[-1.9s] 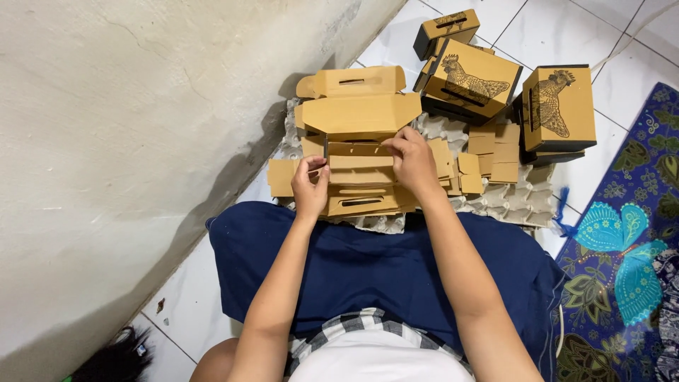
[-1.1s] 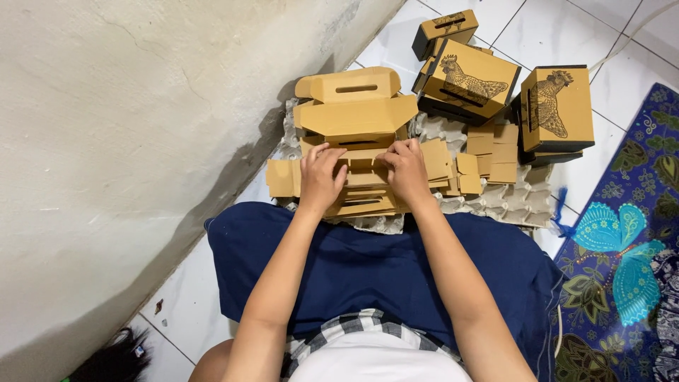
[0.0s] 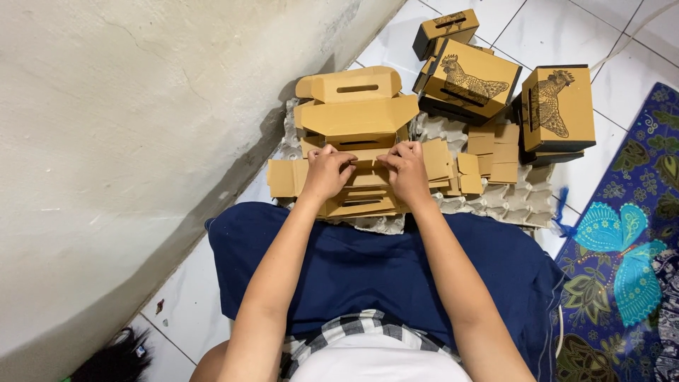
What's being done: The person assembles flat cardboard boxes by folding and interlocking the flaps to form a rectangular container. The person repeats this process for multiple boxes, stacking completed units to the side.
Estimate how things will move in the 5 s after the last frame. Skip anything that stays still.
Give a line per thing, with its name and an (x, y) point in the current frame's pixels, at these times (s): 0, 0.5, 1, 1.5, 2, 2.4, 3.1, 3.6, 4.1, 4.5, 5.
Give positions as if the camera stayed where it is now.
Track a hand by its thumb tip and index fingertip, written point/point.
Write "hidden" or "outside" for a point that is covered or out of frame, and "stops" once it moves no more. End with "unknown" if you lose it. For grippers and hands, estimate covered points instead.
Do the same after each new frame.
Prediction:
small rooster-print cardboard box: (362, 151) (363, 150) (364, 152) (364, 153) (363, 153) (362, 152) (362, 152) (361, 152) (361, 151) (375, 152) (376, 152)
short cardboard divider: (469, 173) (469, 173) (466, 165) (472, 172) (479, 150) (379, 157) (374, 151) (375, 150) (376, 151) (387, 156) (387, 156)
short cardboard divider: hidden hidden hidden hidden (464, 167) (464, 167) (464, 167) (464, 167) (464, 167) (468, 160) (473, 152)
left hand: (353, 170)/(354, 161) (349, 170)/(353, 163) (351, 169)/(353, 162) (352, 170)/(355, 163) (352, 170)/(355, 164) (350, 171)/(353, 165) (350, 172)/(354, 166) (351, 173)/(355, 167) (339, 168)/(336, 161) (349, 168)/(346, 166) (350, 168)/(345, 166)
right hand: (383, 159)/(379, 163) (383, 159)/(378, 161) (476, 158)/(480, 160) (471, 183)/(490, 174) (481, 160)/(490, 159) (383, 163)/(387, 144) (373, 167)/(374, 153) (372, 166)/(373, 153) (376, 165)/(374, 152) (459, 140)/(458, 140) (476, 164)/(479, 163)

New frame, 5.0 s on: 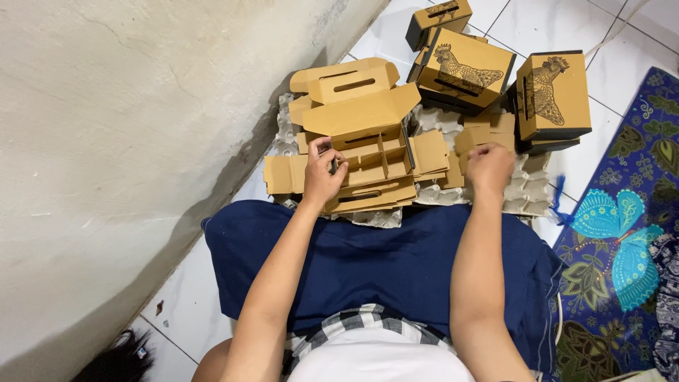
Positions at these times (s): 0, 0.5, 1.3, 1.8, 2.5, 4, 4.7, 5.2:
long slotted cardboard divider: (368, 158) (353, 161) (367, 155) (367, 155) (367, 154) (366, 163) stops
short cardboard divider: (468, 144) (367, 150) (357, 150) (357, 150) (356, 151) (354, 162) stops
left hand: (345, 164)/(340, 162) (343, 166)/(341, 161) (344, 168)/(342, 163) (344, 169)/(342, 163) (343, 167)/(341, 164) (335, 164)/(302, 142) (332, 164)/(327, 156) (335, 170)/(329, 160)
right hand: (471, 156)/(475, 155) (375, 158)/(375, 140) (361, 169)/(359, 152) (360, 170)/(360, 153) (360, 170)/(358, 154) (417, 126)/(421, 121) (409, 145)/(409, 144) (406, 150)/(408, 145)

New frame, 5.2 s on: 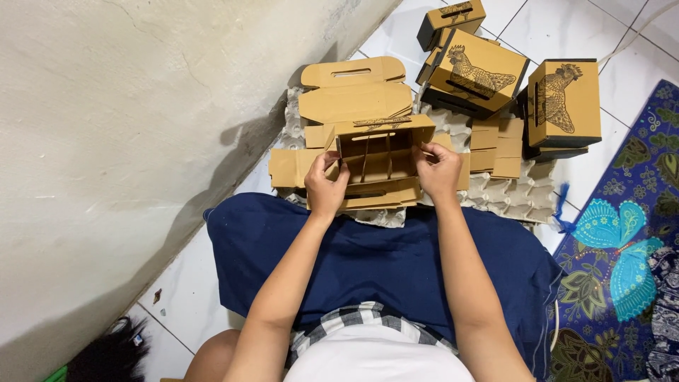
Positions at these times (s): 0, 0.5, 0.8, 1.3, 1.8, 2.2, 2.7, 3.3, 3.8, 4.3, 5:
left hand: (344, 165)/(338, 155) (343, 166)/(337, 156) (343, 165)/(334, 152) (357, 204)/(327, 127) (349, 185)/(332, 137) (352, 172)/(341, 141) (363, 194)/(336, 128) (363, 178)/(337, 137) (366, 167)/(340, 131) (372, 177)/(338, 129) (372, 175)/(339, 131)
right hand: (416, 148)/(418, 144) (414, 147)/(414, 143) (415, 155)/(412, 150) (406, 195)/(425, 121) (406, 188)/(424, 129) (404, 171)/(421, 132) (407, 163)/(418, 132) (391, 168)/(409, 134) (394, 169)/(413, 137) (391, 168)/(410, 135) (418, 142)/(419, 142)

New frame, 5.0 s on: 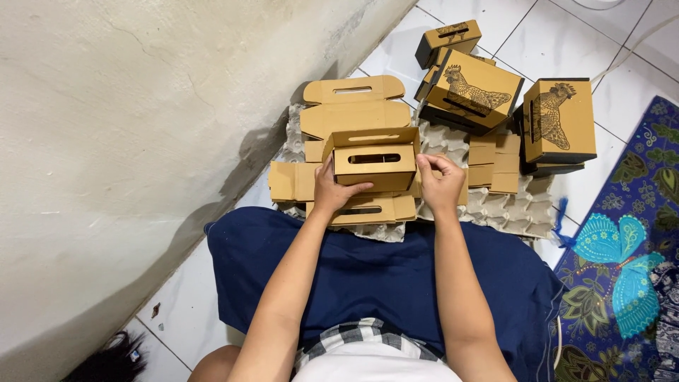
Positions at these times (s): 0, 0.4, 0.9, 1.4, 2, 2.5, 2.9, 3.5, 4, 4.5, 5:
left hand: (371, 187)/(339, 144) (372, 188)/(339, 143) (372, 188)/(338, 144) (372, 187)/(339, 144) (365, 189)/(340, 157) (368, 189)/(339, 157) (368, 189)/(339, 159) (348, 174)/(324, 140) (345, 172)/(331, 129) (348, 170)/(332, 137) (348, 169)/(333, 138)
right hand: (416, 155)/(417, 155) (417, 157)/(417, 164) (430, 142)/(430, 114) (409, 154)/(413, 125) (336, 152)/(325, 158) (337, 143)/(328, 156) (336, 146)/(322, 131) (391, 171)/(407, 128) (401, 166)/(409, 132) stops

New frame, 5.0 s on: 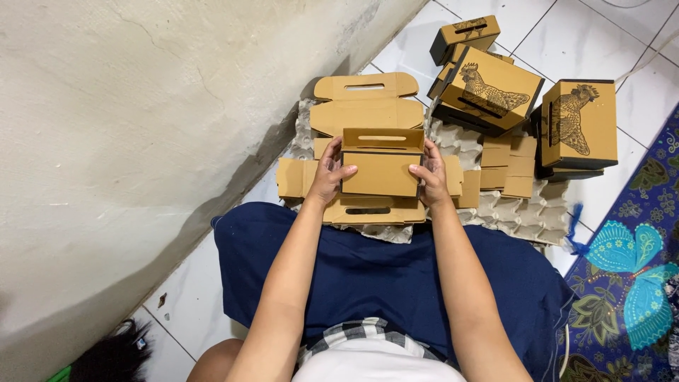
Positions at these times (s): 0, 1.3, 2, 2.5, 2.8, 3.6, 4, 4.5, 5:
left hand: (358, 169)/(343, 138) (357, 165)/(347, 136) (357, 164)/(351, 147) (373, 171)/(344, 171) (371, 178)/(342, 171) (373, 167)/(377, 147) (388, 164)/(386, 145) (370, 166)/(370, 154) (363, 161)/(367, 148)
right hand: (411, 166)/(420, 137) (411, 162)/(417, 141) (410, 161)/(415, 148) (388, 167)/(406, 167) (386, 170)/(409, 167) (402, 176)/(417, 148) (405, 176)/(417, 146) (350, 181)/(354, 146) (366, 168)/(399, 140)

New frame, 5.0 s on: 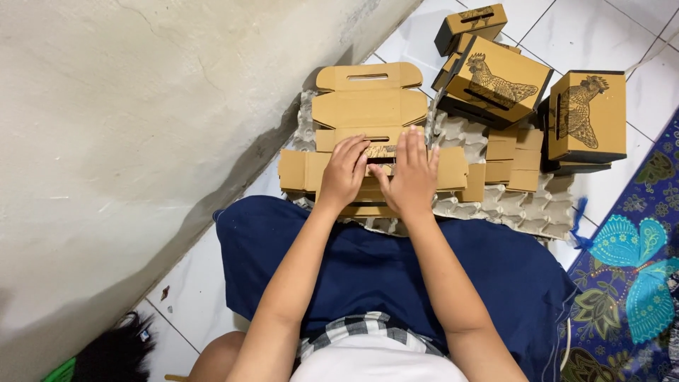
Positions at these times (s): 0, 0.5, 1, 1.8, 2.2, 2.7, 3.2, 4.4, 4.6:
small rooster-print cardboard box: (382, 164) (384, 166) (386, 167) (385, 150) (387, 152) (381, 152) (389, 152) (383, 155) (383, 151)
left hand: (365, 156)/(369, 143) (368, 172)/(354, 132) (366, 170)/(342, 145) (369, 179)/(345, 129) (374, 181)/(342, 128) (368, 175)/(339, 132) (358, 175)/(343, 137) (367, 180)/(350, 149) (356, 167)/(338, 135)
right hand: (369, 163)/(401, 134) (407, 169)/(413, 136) (413, 174)/(425, 152) (413, 176)/(423, 138) (414, 177)/(424, 137) (409, 159)/(421, 142) (414, 167)/(435, 135) (392, 178)/(412, 123) (414, 171)/(427, 122)

